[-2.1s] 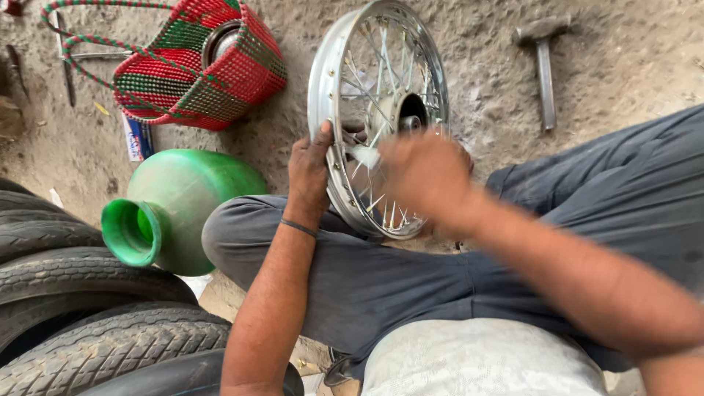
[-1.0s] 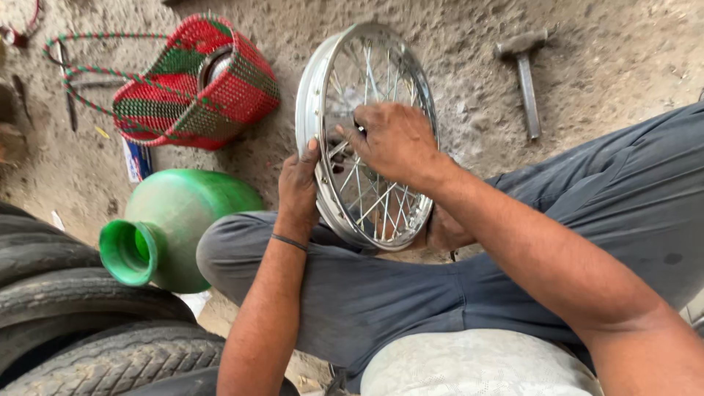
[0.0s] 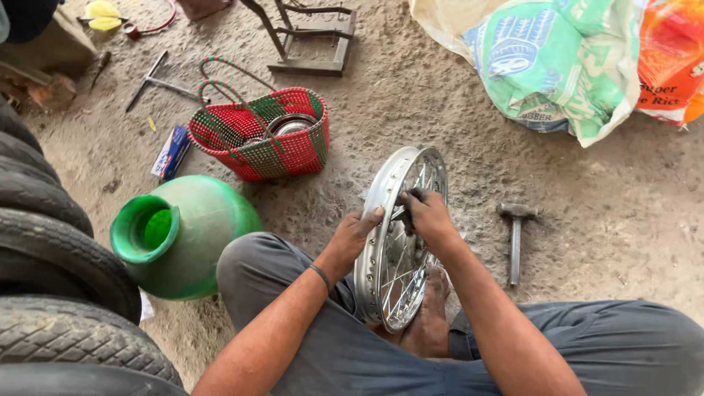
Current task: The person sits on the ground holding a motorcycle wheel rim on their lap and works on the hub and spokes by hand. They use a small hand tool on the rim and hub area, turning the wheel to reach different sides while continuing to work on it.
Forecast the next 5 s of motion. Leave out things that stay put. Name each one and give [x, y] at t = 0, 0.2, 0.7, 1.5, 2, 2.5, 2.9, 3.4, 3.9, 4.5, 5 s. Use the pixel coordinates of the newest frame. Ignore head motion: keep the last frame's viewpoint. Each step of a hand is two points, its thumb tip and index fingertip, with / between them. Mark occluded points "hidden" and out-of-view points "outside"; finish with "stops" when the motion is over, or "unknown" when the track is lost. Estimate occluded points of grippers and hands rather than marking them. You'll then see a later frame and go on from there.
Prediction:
chrome spoked motorcycle wheel: [400, 236] [399, 237] [393, 232] [406, 239] [406, 234] [403, 235] [403, 239] [396, 232] [397, 223] [394, 223] [390, 222]
left hand: [376, 210]/[389, 220] [377, 210]/[387, 222] [365, 206]/[375, 210] [389, 205]/[399, 218] [390, 209]/[393, 217] [387, 208]/[395, 223] [386, 206]/[398, 221] [371, 213]/[366, 227] [360, 207]/[373, 216] [348, 206]/[358, 219] [337, 211]/[344, 224]
right hand: [403, 195]/[399, 207] [403, 201]/[413, 211] [359, 269]/[387, 265] [413, 186]/[406, 191] [412, 229]/[428, 236] [401, 253]/[399, 240] [417, 196]/[410, 201] [386, 224]/[413, 232] [370, 249]/[376, 223] [389, 214]/[380, 223] [368, 187]/[371, 191]

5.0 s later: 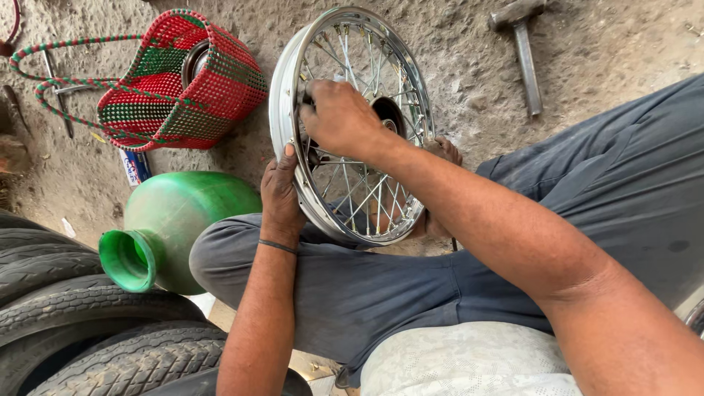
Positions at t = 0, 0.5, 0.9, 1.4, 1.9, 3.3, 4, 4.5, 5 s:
small metal spoke wrench: [329, 150] [322, 158] [317, 164] [306, 167] [307, 172] [318, 179] [300, 142] [311, 186] [311, 164]
left hand: [286, 149]/[303, 157] [284, 147]/[296, 141] [290, 146]/[311, 149] [265, 155]/[291, 173] [271, 159]/[285, 168] [272, 151]/[297, 169] [278, 151]/[297, 160] [272, 153]/[291, 170] [271, 151]/[294, 168]
right hand: [302, 103]/[312, 103] [310, 171]/[342, 171] [319, 163]/[325, 154] [323, 168]/[328, 161] [311, 173]/[319, 164] [339, 186]/[343, 174] [305, 155]/[298, 128] [340, 199]/[345, 191] [331, 171]/[338, 174]

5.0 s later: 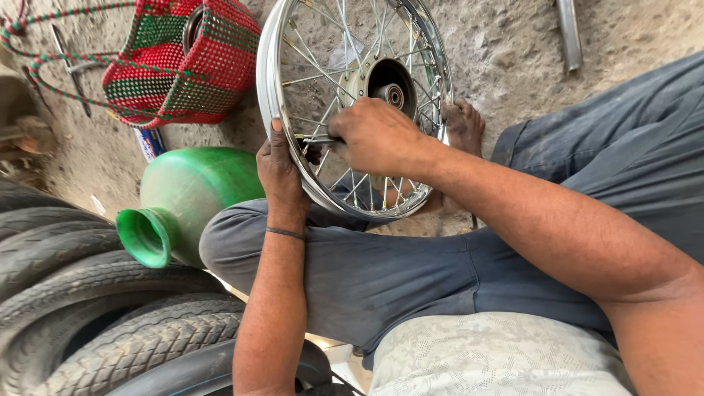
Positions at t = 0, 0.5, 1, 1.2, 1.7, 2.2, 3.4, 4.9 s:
chrome spoked motorcycle wheel: [355, 97] [355, 100] [359, 99] [363, 99] [370, 114] [356, 108] stops
small metal spoke wrench: [317, 137] [302, 121] [323, 154] [348, 131] [371, 106] [323, 166] [331, 170] [332, 156]
left hand: [273, 125]/[300, 142] [275, 126]/[296, 142] [281, 125]/[304, 140] [291, 129]/[315, 136] [291, 117]/[335, 125] [268, 123]/[304, 123] [274, 118]/[309, 127] [274, 116]/[311, 124]
right hand: [338, 144]/[346, 147] [319, 130]/[324, 107] [339, 170]/[351, 159] [374, 141]/[366, 121] [384, 118]/[364, 107] [319, 156]/[319, 143] [318, 156]/[313, 137] [317, 145]/[323, 140]

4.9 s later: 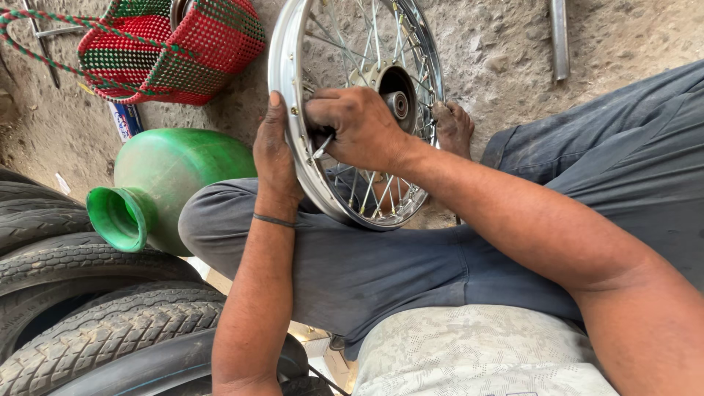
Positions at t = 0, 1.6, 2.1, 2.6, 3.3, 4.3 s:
chrome spoked motorcycle wheel: [356, 101] [401, 115] stops
small metal spoke wrench: [323, 146] [497, 77] stops
left hand: [269, 98]/[306, 110] [325, 174]/[315, 145] [326, 236]/[260, 213] [230, 167]/[202, 152] [268, 205]/[256, 204] outside
right hand: [312, 131]/[319, 127] outside unknown

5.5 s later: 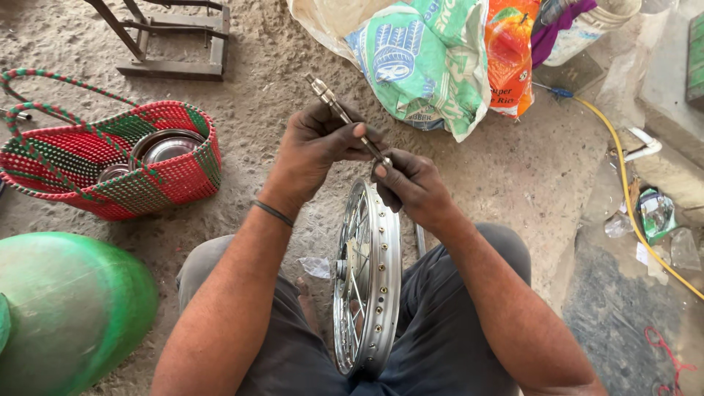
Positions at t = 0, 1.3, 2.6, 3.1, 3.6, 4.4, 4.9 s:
steel axle bolt with nuts: [348, 119] [382, 162] [383, 164] [374, 165] [373, 166] [378, 166] [384, 161]
left hand: [361, 126]/[362, 118] [385, 171]/[378, 157] [387, 172]/[372, 166] [382, 173]/[369, 166] [382, 175]/[369, 167] [386, 173]/[378, 167] [385, 170]/[376, 166]
right hand: [378, 167]/[383, 184] [398, 155]/[399, 155] [400, 163]/[396, 151] [398, 164]/[393, 154] [396, 167]/[391, 159] [397, 167]/[393, 155] [403, 163]/[399, 154]

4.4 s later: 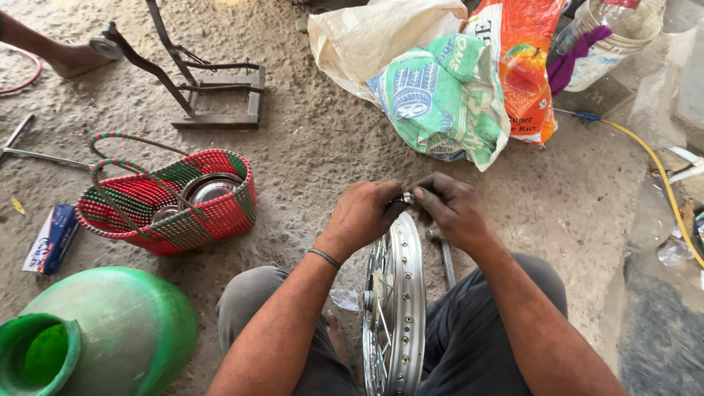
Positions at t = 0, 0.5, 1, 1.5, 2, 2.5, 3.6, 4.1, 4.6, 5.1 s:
left hand: [407, 204]/[399, 199] [407, 201]/[397, 198] [403, 201]/[391, 200] [401, 205]/[389, 202] [400, 206]/[391, 203] [397, 203]/[388, 202] [395, 204]/[386, 202] [396, 204]/[383, 195] [394, 201]/[388, 196] [390, 208]/[380, 192]

